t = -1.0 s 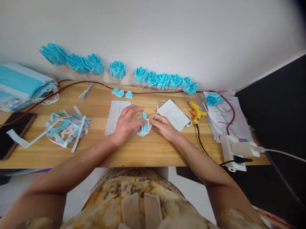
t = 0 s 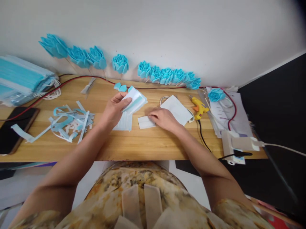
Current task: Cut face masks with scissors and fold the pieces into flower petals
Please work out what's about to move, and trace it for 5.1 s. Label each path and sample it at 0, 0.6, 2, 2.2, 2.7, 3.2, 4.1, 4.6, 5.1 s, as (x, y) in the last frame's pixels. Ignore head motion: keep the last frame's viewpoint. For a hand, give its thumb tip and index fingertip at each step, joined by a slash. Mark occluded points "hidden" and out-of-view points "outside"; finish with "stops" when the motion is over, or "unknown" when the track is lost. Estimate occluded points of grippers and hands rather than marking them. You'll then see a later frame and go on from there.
stack of folded blue-and-white mask pieces: (134, 101) (146, 117) (145, 116) (145, 115) (142, 112) (142, 148) (146, 125) (145, 116) (137, 105)
folded white mask piece: hidden hidden hidden hidden (158, 101) (148, 120) stops
left hand: (132, 100)/(129, 99) (146, 115)/(145, 112) (145, 113)/(143, 111) (145, 111)/(143, 111) (142, 108)/(140, 110) (145, 144)/(146, 146) (147, 120)/(145, 123) (144, 112)/(143, 113) (136, 101)/(134, 104)
right hand: (150, 115)/(147, 118) (151, 112)/(148, 112) (152, 113)/(151, 116) (152, 112)/(156, 117) (164, 101)/(163, 106) (151, 117)/(147, 114) (151, 115)/(148, 111) (152, 113)/(152, 116) (161, 103)/(161, 108)

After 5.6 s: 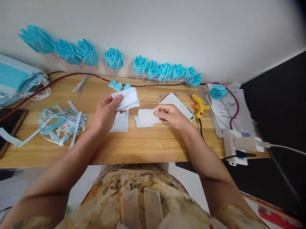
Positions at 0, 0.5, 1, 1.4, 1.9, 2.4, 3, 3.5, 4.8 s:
stack of folded blue-and-white mask pieces: (126, 99) (127, 100) (135, 107) (141, 116) (129, 101) (128, 99) (129, 101) (135, 106) (129, 100)
folded white mask piece: (149, 116) (144, 120) (145, 122) (145, 122) (145, 122) (145, 122) hidden hidden hidden
folded white mask piece: hidden hidden hidden hidden (156, 99) (149, 112) (144, 120) stops
left hand: (124, 95)/(123, 99) (125, 96)/(124, 101) (133, 103)/(132, 106) (139, 110)/(139, 111) (126, 97)/(125, 102) (124, 96)/(124, 100) (126, 97)/(125, 101) (132, 102)/(130, 106) (125, 97)/(123, 100)
right hand: (153, 113)/(153, 115) (149, 117)/(149, 120) (155, 106)/(149, 105) (150, 112)/(147, 114) (162, 99)/(162, 101) (154, 107)/(155, 108) (148, 116)/(148, 116) (152, 108)/(151, 107) (170, 93)/(169, 99)

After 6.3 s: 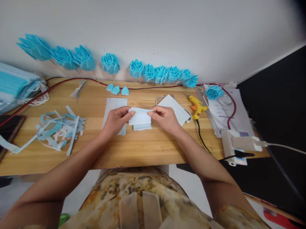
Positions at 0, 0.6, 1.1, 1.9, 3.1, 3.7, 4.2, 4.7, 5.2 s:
stack of folded blue-and-white mask pieces: (140, 116) (128, 103) (128, 104) (139, 117) (129, 104) (140, 122) (139, 118) (141, 116) (142, 120)
folded white mask piece: hidden (155, 103) (142, 123) (142, 126) hidden hidden hidden hidden hidden
left hand: (138, 112)/(135, 115) (123, 102)/(120, 106) (123, 102)/(122, 106) (135, 111)/(133, 115) (123, 102)/(122, 106) (140, 116)/(136, 119) (138, 114)/(134, 118) (140, 121)/(139, 104) (129, 108)/(127, 99)
right hand: (147, 113)/(148, 117) (162, 97)/(163, 106) (144, 119)/(142, 115) (147, 113)/(144, 113) (144, 115)/(147, 120) (144, 116)/(145, 121) (145, 115)/(146, 117) (149, 111)/(150, 113) (148, 114)/(149, 118)

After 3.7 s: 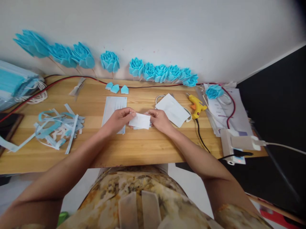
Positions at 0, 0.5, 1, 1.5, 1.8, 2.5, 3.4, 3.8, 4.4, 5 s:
stack of folded blue-and-white mask pieces: (140, 121) (139, 117) (141, 115) (141, 119) (141, 121) (143, 123) (143, 114) (144, 114) (143, 119) (145, 114)
left hand: (140, 115)/(135, 118) (138, 112)/(134, 116) (140, 120)/(139, 103) (129, 107)/(127, 98) (131, 109)/(132, 104) (138, 124)/(143, 127) (138, 119)/(138, 103) (140, 117)/(141, 111) (141, 118)/(136, 120) (140, 120)/(140, 113)
right hand: (144, 115)/(144, 120) (145, 114)/(145, 116) (148, 109)/(150, 112) (148, 113)/(149, 116) (146, 115)/(147, 116) (145, 122)/(142, 118) (143, 119)/(140, 107) (145, 118)/(140, 107) (144, 117)/(141, 104) (148, 114)/(143, 105)

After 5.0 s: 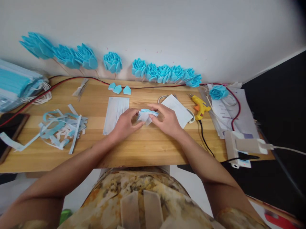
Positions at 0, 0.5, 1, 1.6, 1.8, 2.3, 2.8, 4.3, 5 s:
stack of folded blue-and-white mask pieces: (148, 115) (147, 118) (145, 117) (145, 116) (144, 116) (144, 120) (143, 119) (150, 122) (150, 122)
white pleated mask sheet: (176, 111) (176, 111) (176, 111) (176, 111) (176, 111) (176, 111) (176, 111) (166, 96) (151, 90)
left hand: (143, 122)/(142, 115) (145, 122)/(144, 114) (143, 119)/(141, 118) (143, 119)/(143, 114) (142, 119)/(142, 115) (143, 117)/(141, 118) (137, 112)/(138, 104) (151, 117)/(151, 111) (141, 91)/(142, 94)
right hand: (150, 115)/(145, 106) (147, 121)/(141, 105) (148, 120)/(143, 105) (148, 118)/(142, 108) (148, 119)/(142, 109) (146, 121)/(141, 108) (149, 117)/(145, 105) (176, 93)/(177, 95) (171, 88)/(168, 91)

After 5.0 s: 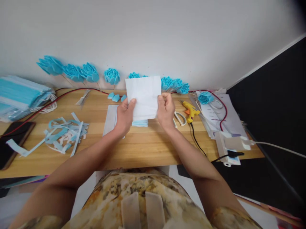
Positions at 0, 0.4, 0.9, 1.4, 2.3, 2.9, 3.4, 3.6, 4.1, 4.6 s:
white pleated mask sheet: (144, 97) (139, 103) (141, 115) (135, 116) (136, 121) (134, 117) (138, 113) (139, 113) (135, 107) (135, 107)
left hand: (135, 98)/(137, 101) (132, 102)/(134, 105) (133, 106)/(134, 108) (123, 102)/(121, 111) (125, 105)/(124, 113) (121, 102)/(122, 110) (123, 103)/(133, 107) (135, 112)/(135, 109) (130, 107)/(129, 109) (128, 105)/(129, 108)
right hand: (160, 95)/(159, 98) (161, 97)/(149, 101) (151, 102)/(155, 112) (149, 104)/(150, 112) (149, 104)/(154, 115) (149, 104)/(149, 116) (150, 103)/(154, 113) (153, 101)/(153, 111) (149, 104)/(152, 114) (150, 103)/(152, 113)

